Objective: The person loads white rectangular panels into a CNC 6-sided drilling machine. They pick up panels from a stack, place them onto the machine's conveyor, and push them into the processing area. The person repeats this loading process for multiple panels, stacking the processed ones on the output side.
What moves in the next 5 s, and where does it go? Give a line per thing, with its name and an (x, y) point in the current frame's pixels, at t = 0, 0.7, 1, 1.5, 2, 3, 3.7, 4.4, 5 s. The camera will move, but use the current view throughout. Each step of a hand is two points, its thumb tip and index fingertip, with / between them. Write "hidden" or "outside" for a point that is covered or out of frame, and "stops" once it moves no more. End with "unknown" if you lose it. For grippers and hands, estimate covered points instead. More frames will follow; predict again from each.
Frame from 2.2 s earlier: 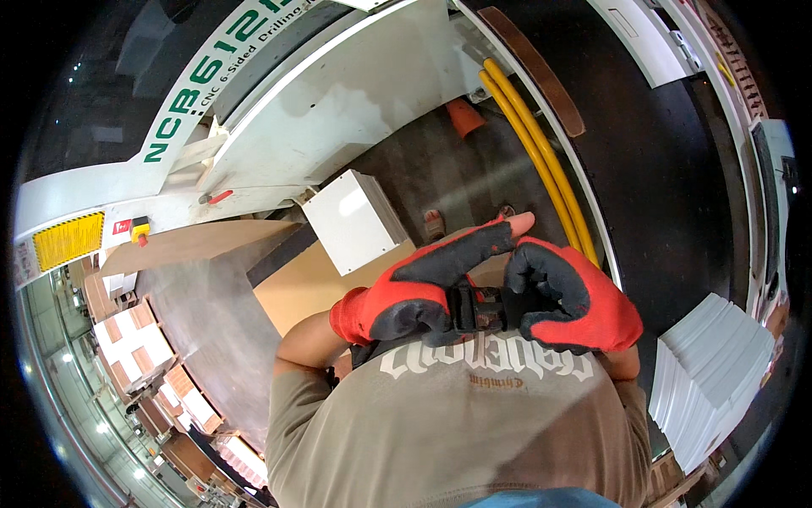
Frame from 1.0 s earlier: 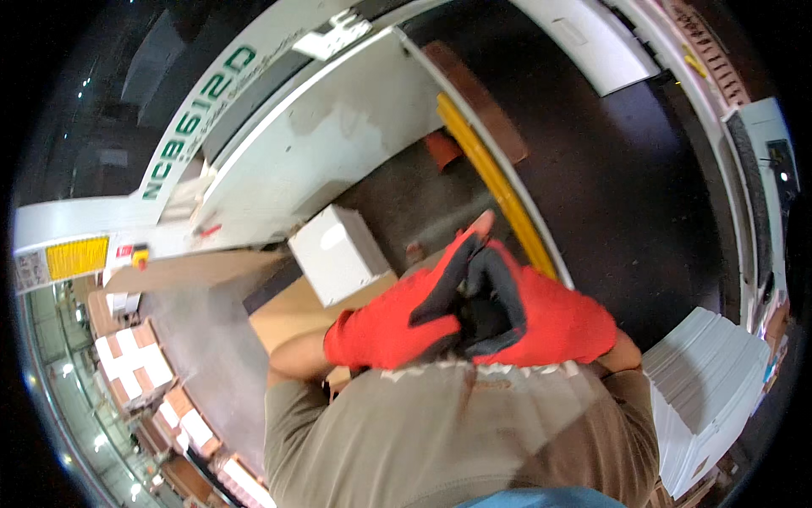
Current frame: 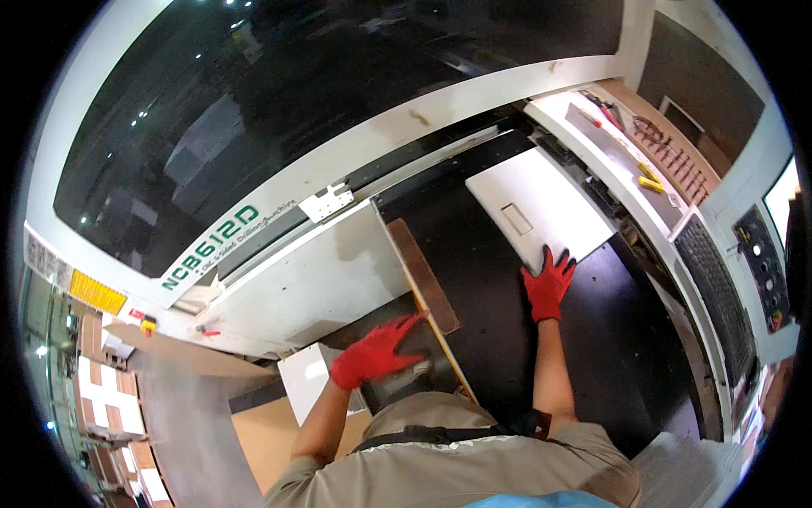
white panel with rectangular cutout: (539, 210) (553, 254) (596, 335) (613, 394) (607, 387) stops
white panel with rectangular cutout: hidden (506, 293) (509, 234) (504, 237) (499, 249) (505, 245) (546, 237) (516, 241) (486, 210)
white panel with corner holes: (308, 382) (308, 382) (308, 382) (308, 382) (308, 382) (308, 382) (305, 380) (290, 369) (365, 292)
left hand: (421, 361)/(425, 313) (490, 252)/(472, 210) (471, 230)/(446, 196) (470, 244)/(436, 214) (425, 227)/(416, 215) (367, 420)/(358, 429) (338, 385)/(325, 382) (302, 386)/(295, 379) (311, 318)/(318, 303)
right hand: (525, 270)/(553, 247) (554, 336)/(596, 311) (575, 423)/(617, 398) (606, 436)/(639, 413) (508, 330)/(538, 305) (534, 312)/(549, 293) (566, 315)/(583, 296) (540, 320)/(558, 302) (532, 283)/(546, 263)

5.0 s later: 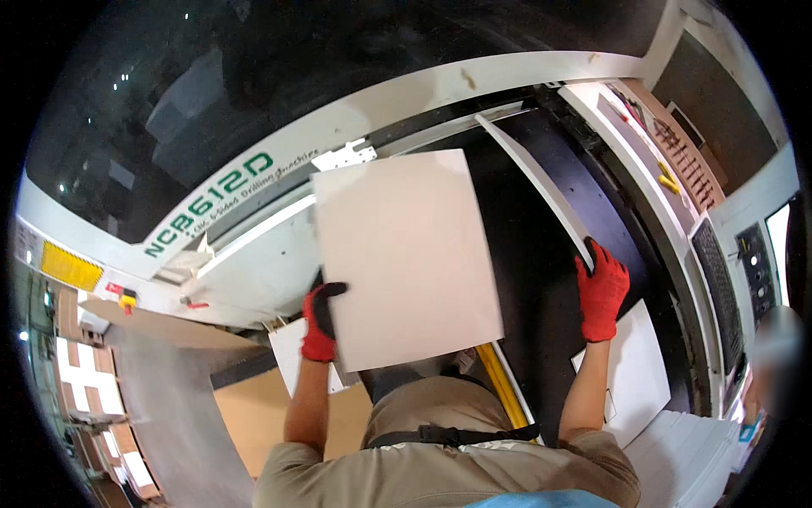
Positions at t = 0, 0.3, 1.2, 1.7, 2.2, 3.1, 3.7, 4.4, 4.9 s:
white panel with rectangular cutout: (538, 184) (536, 204) (535, 164) (545, 133) (536, 124) (536, 127) (544, 125) stops
white panel with corner holes: (406, 259) (486, 240) hidden hidden hidden hidden hidden hidden hidden
left hand: (335, 289)/(341, 271) (464, 230)/(464, 216) (500, 184)/(473, 160) (513, 148)/(496, 124) (514, 137)/(492, 109) (526, 152)/(505, 122) (540, 147)/(523, 124) (534, 147)/(517, 123) (532, 159)/(515, 131)
right hand: (577, 261)/(591, 243) (533, 277)/(549, 253) (508, 235)/(532, 208) (526, 181)/(548, 164) (515, 162)/(548, 153) (521, 166)/(556, 156) (540, 163)/(565, 153) stops

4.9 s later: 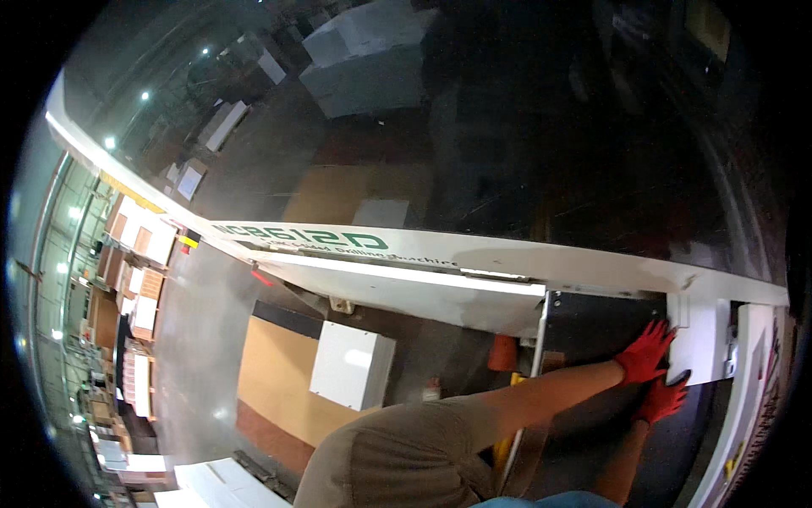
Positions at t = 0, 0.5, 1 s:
left hand: (664, 372)/(674, 327) (548, 473)/(574, 444) (533, 470)/(554, 450)
right hand: (666, 369)/(692, 370) (665, 352)/(690, 359) (597, 379)/(623, 371)

